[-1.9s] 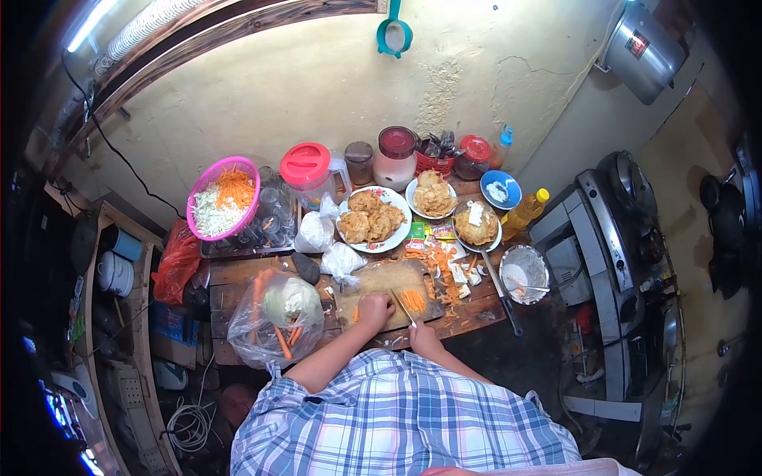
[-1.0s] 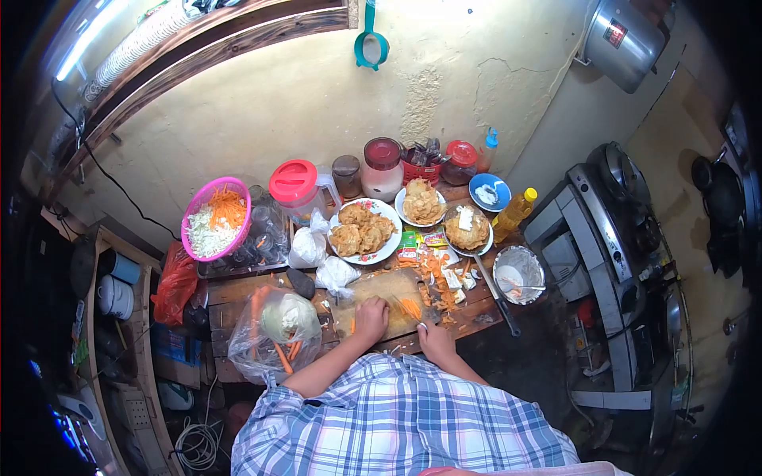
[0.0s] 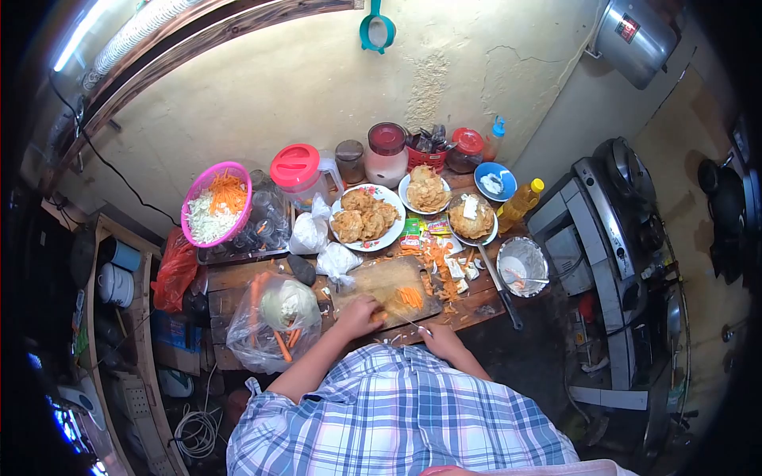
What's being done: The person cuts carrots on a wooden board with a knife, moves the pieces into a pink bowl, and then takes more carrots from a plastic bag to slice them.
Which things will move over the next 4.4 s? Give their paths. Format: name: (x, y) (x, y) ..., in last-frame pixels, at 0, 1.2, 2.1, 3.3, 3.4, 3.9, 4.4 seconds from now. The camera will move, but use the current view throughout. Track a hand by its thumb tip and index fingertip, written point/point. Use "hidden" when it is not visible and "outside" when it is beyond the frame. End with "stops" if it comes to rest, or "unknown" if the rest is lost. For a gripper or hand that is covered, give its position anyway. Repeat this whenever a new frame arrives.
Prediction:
kitchen knife: (413, 324) (412, 315) (409, 314) stops
carrot slice: (379, 317) (396, 305) (393, 308) (393, 307) (393, 307) hidden hidden
left hand: (380, 320)/(380, 309) (395, 310)/(396, 307) (393, 310)/(392, 308) (394, 310)/(390, 309) (394, 309)/(390, 309) (362, 298)/(362, 291) (373, 307)/(371, 305)

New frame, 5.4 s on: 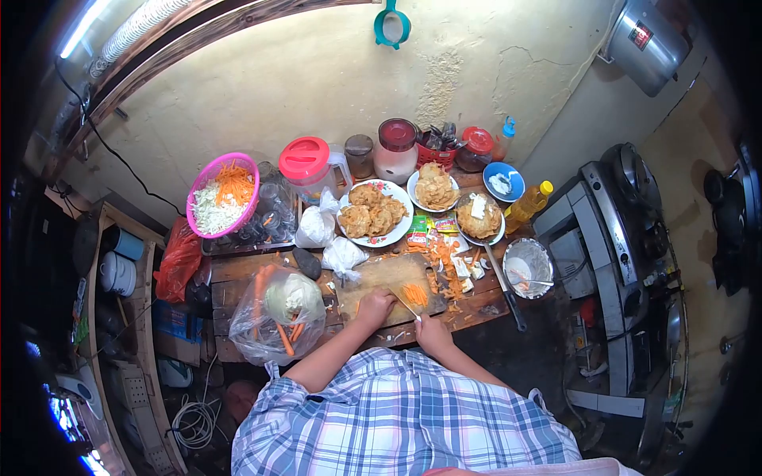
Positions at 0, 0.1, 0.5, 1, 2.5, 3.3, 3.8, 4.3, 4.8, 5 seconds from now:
left hand: (394, 303)/(393, 302) (394, 304)/(394, 302) (395, 302)/(394, 301) (400, 308)/(397, 306) (399, 309)/(396, 306) (397, 309)/(395, 307) (375, 294)/(371, 291) (373, 317)/(372, 306) (371, 314)/(369, 309) (366, 305)/(366, 303)

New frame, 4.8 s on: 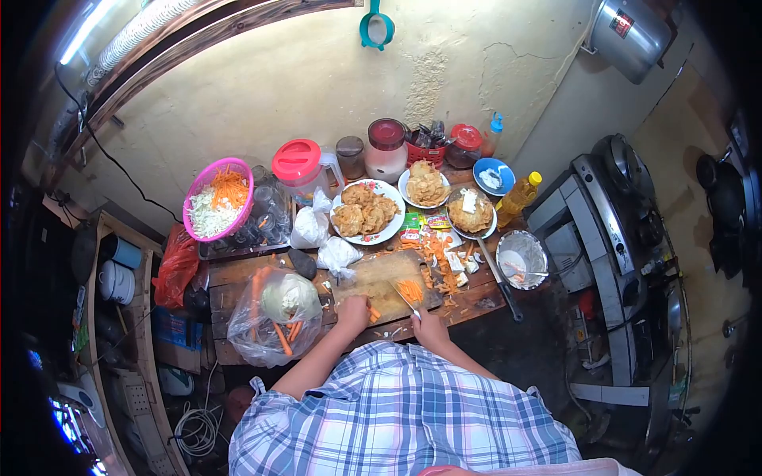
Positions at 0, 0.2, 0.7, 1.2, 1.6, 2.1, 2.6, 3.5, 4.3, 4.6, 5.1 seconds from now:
carrot slice: (369, 305) (363, 297) (395, 300) (399, 301) (399, 303) (397, 301) (398, 300) (396, 301) (396, 301) hidden hidden
left hand: (367, 311)/(365, 306) (361, 302)/(362, 300) (391, 297)/(388, 293) (396, 303)/(395, 300) stops

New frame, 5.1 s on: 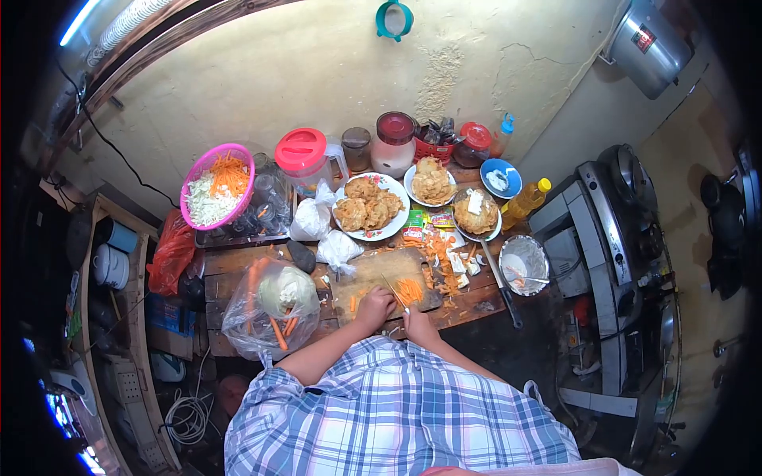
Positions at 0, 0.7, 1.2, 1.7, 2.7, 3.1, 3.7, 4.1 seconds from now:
carrot slice: (354, 302) (354, 301) (355, 300) (354, 293) (394, 294) (393, 294) hidden hidden
left hand: (394, 304)/(391, 302) (389, 296)/(384, 293) (355, 306)/(354, 298) (350, 293)/(353, 293) (393, 302)/(391, 300) stops
right hand: (403, 314)/(411, 313) (405, 311)/(413, 309) (409, 315)/(414, 318) (419, 310)/(425, 316) (410, 316)/(416, 316) stops

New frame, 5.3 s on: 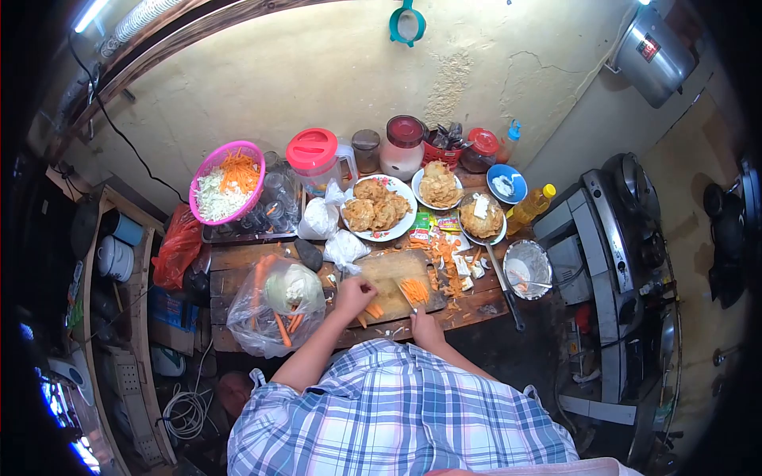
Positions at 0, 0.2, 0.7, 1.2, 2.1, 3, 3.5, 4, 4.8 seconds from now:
carrot slice: (376, 308) (377, 308) (386, 302) (395, 297) (395, 296) hidden hidden hidden hidden
left hand: (376, 292)/(371, 291) (373, 308)/(369, 295) (382, 303)/(381, 298) (392, 301)/(393, 298) (393, 304)/(394, 301) (392, 305)/(393, 302) (393, 305)/(393, 302) (393, 305)/(393, 301) (373, 312)/(375, 304)

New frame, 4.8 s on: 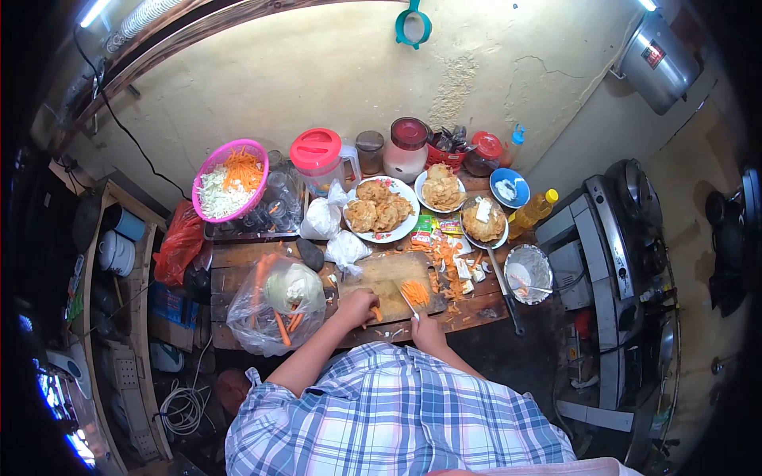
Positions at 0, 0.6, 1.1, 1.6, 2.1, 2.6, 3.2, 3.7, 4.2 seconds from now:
kitchen knife: (410, 305) (409, 305) (407, 304) (407, 307) (406, 305) (405, 303) (402, 302) stops
carrot slice: (376, 313) (395, 302) (397, 299) (399, 298) (399, 299) (398, 298) (397, 300) hidden hidden
left hand: (373, 313)/(376, 305) (394, 307)/(394, 298) (391, 306)/(391, 301) (397, 308)/(395, 305) stops

